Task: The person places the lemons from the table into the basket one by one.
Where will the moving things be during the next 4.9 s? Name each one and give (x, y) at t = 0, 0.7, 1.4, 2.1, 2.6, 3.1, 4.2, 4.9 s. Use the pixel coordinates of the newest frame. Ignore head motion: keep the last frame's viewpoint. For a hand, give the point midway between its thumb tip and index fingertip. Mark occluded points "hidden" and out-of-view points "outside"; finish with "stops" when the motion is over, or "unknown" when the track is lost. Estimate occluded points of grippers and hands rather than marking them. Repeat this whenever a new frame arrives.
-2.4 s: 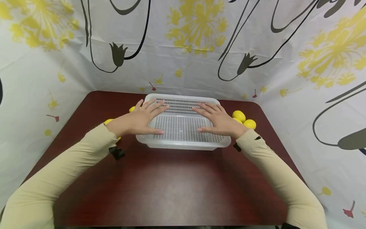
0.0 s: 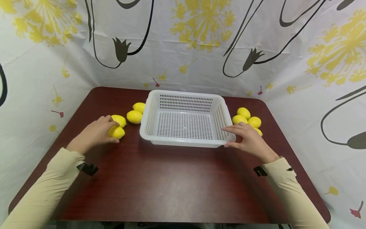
yellow lemon: (115, 132) (115, 132) (116, 134) (116, 135) (121, 130) (127, 118) (149, 100) (158, 99)
left hand: (122, 134) (122, 134) (124, 136) (123, 137) (127, 132) (133, 120) (155, 104) (165, 102)

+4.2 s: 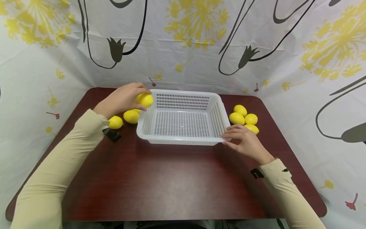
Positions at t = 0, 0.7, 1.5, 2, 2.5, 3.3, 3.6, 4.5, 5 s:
yellow lemon: (145, 100) (154, 98) (173, 94) (185, 94) (197, 95) (205, 97) (205, 100) (207, 108) (208, 112)
left hand: (151, 103) (161, 101) (179, 99) (191, 98) (202, 99) (210, 100) (211, 103) (212, 110) (212, 114)

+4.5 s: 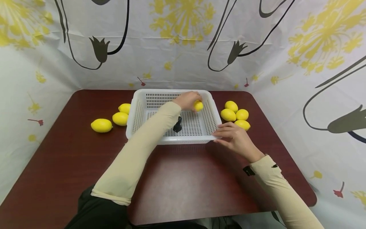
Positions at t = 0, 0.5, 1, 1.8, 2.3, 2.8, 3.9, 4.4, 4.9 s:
left hand: (202, 108) (203, 112) (203, 112) (203, 112) (203, 111) (202, 106) (196, 95) (191, 88) (181, 80)

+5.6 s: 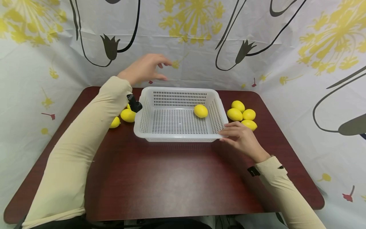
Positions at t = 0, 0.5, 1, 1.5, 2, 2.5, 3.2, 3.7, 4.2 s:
left hand: (172, 72) (156, 78) (148, 82) (135, 88) (128, 99) (124, 110) (120, 118) (118, 121) (120, 123)

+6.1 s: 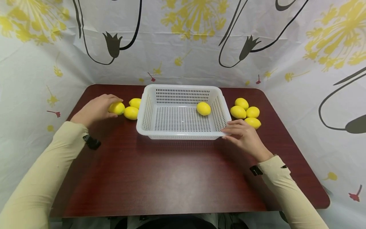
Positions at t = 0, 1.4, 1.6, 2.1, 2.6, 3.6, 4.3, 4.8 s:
yellow lemon: (117, 108) (127, 92) (129, 91) (134, 89) (143, 87) (161, 87) (173, 89) (179, 91)
left hand: (122, 109) (133, 94) (134, 93) (140, 91) (149, 90) (167, 89) (179, 92) (185, 94)

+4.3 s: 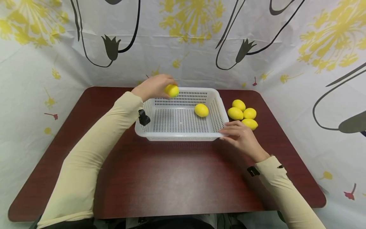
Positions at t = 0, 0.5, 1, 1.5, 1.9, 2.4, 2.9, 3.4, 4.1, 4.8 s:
yellow lemon: (172, 90) (178, 93) (183, 96) (187, 99) (188, 100) (189, 102) (190, 105) (191, 107) stops
left hand: (177, 94) (183, 95) (188, 98) (192, 101) (193, 103) (194, 105) (195, 107) (195, 109) stops

